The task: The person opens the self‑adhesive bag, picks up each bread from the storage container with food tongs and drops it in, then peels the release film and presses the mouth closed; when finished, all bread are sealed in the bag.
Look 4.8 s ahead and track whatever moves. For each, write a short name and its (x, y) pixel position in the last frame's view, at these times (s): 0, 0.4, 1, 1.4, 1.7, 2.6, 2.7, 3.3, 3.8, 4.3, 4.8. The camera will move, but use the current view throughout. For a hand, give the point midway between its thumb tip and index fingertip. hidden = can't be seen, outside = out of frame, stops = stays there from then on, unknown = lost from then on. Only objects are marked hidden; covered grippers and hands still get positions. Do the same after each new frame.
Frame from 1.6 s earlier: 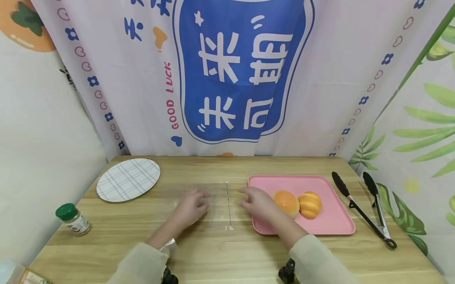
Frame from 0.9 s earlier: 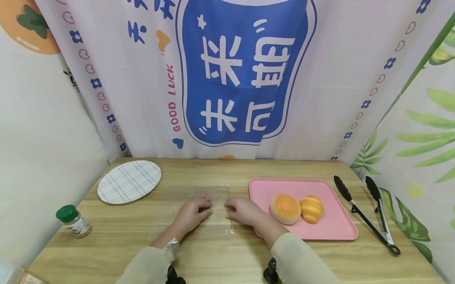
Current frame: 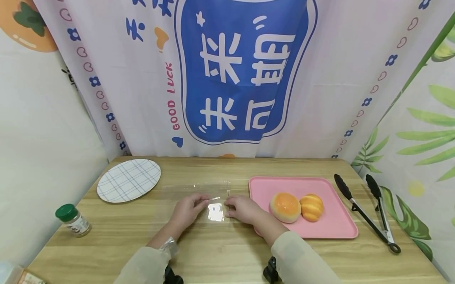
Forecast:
clear self-adhesive plastic bag: (199, 205) (196, 204) (196, 206) (206, 205) (208, 204) (203, 197) (204, 197) (207, 204) stops
black-tipped metal food tongs: (369, 212) (369, 212) (369, 212) (369, 212) (369, 212) (366, 209) (367, 209) (366, 202) (357, 216) (351, 220) (353, 212)
striped croissant bread: (311, 207) (311, 207) (311, 207) (311, 207) (311, 207) (311, 207) (311, 207) (311, 207) (311, 207) (311, 207) (313, 197)
left hand: (203, 200) (203, 198) (201, 198) (201, 199) (203, 197) (197, 192) (198, 193) stops
right hand: (218, 208) (214, 210) (212, 212) (219, 207) (230, 198) (357, 195) (367, 198) (364, 204) (359, 218) (352, 222) (355, 214)

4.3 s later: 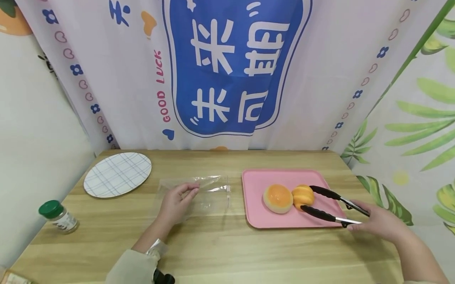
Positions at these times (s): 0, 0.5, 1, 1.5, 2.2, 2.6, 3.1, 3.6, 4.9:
clear self-adhesive plastic bag: (198, 197) (198, 197) (199, 196) (197, 198) (196, 202) (196, 202) (196, 203) (194, 202) (189, 205)
black-tipped metal food tongs: (341, 211) (344, 203) (305, 189) (261, 193) (238, 198) (238, 199) (230, 204) (230, 204) (221, 204)
striped croissant bread: (303, 197) (306, 189) (266, 179) (227, 196) (207, 203) (205, 201) (198, 209) (197, 208) (178, 203)
left hand: (193, 189) (193, 188) (195, 189) (196, 191) (197, 192) (197, 192) (198, 193) (199, 194) (204, 198)
right hand: (342, 213) (345, 205) (306, 192) (264, 193) (242, 198) (242, 199) (232, 203) (233, 203) (218, 205)

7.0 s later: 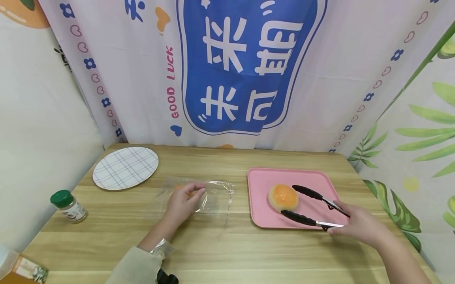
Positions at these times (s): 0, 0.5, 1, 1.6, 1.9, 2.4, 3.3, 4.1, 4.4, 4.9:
black-tipped metal food tongs: (321, 211) (316, 209) (285, 203) (267, 204) (257, 203) (247, 202) (251, 204) (329, 193) (349, 193) (361, 198)
round golden bun: (283, 198) (278, 194) (247, 196) (230, 203) (223, 202) (215, 199) stops
right hand: (324, 215) (317, 212) (289, 205) (269, 204) (261, 204) (251, 205) (255, 204) (329, 197) (349, 196) (359, 199)

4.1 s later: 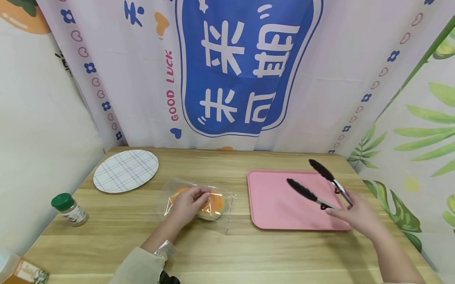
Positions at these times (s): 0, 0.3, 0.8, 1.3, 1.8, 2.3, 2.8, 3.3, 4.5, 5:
clear self-adhesive plastic bag: (199, 204) (200, 204) (200, 204) (200, 204) (201, 202) (201, 200) (200, 200) (200, 209) (202, 212) (205, 213)
black-tipped metal food tongs: (328, 193) (348, 193) (360, 198) (360, 198) (362, 206) stops
striped croissant bread: (179, 195) (179, 195) (179, 195) (179, 195) (179, 195) (179, 195) (179, 195) (191, 220) (190, 219) (200, 220)
round golden bun: (212, 204) (212, 204) (212, 204) (212, 204) (212, 204) (212, 204) (212, 204) (213, 201) (211, 202) (214, 192)
left hand: (205, 194) (205, 193) (205, 194) (205, 194) (207, 191) (206, 187) (206, 187) (206, 193) (204, 186) (194, 175)
right hand: (329, 198) (348, 197) (359, 199) (358, 200) (302, 185) (229, 212) (216, 217) (215, 211) (219, 211) (230, 195)

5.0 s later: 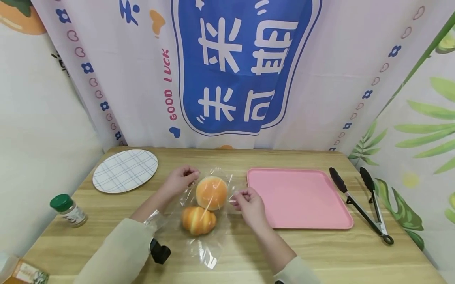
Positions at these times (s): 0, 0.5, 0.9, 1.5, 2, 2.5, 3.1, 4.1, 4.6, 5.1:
clear self-adhesive plastic bag: (204, 213) (216, 192) (216, 183) (219, 191) (221, 192) (220, 192) (223, 193) (222, 195) (222, 201) (224, 202)
striped croissant bread: (198, 220) (214, 201) (214, 199) (215, 210) (216, 210) (211, 211) (214, 212) (212, 213) stops
round golden bun: (212, 192) (216, 179) (217, 174) (219, 184) (221, 187) (219, 191) (222, 193) (223, 195) (223, 201) (225, 204)
left hand: (193, 174) (184, 171) (184, 168) (186, 176) (185, 175) (186, 176) (190, 174) (199, 177) (202, 177) (207, 179)
right hand: (229, 194) (240, 175) (244, 169) (247, 174) (248, 175) (247, 177) (254, 175) (245, 162) (198, 172) (201, 174)

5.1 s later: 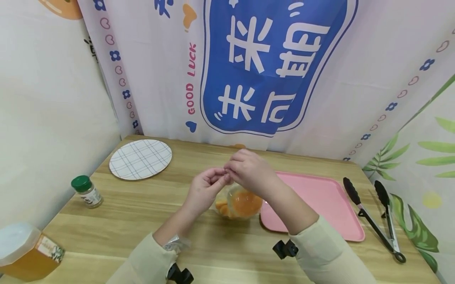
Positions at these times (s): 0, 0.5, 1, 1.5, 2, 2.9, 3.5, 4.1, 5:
clear self-adhesive plastic bag: (240, 200) (240, 199) (239, 199) (240, 196) (238, 196) (234, 191) stops
round golden bun: (246, 202) (245, 204) (245, 204) (245, 201) (242, 200) (236, 193) stops
thin clear release film strip: hidden hidden (231, 166) (234, 164) (241, 164) (274, 164) (299, 170) (361, 174) hidden
left hand: (224, 176) (225, 175) (225, 173) (224, 171) (220, 170) (208, 166) (207, 164) (211, 166) (207, 163)
right hand: (220, 169) (221, 168) (223, 165) (230, 162) (244, 158) (296, 159) (332, 166) (359, 172) (311, 223)

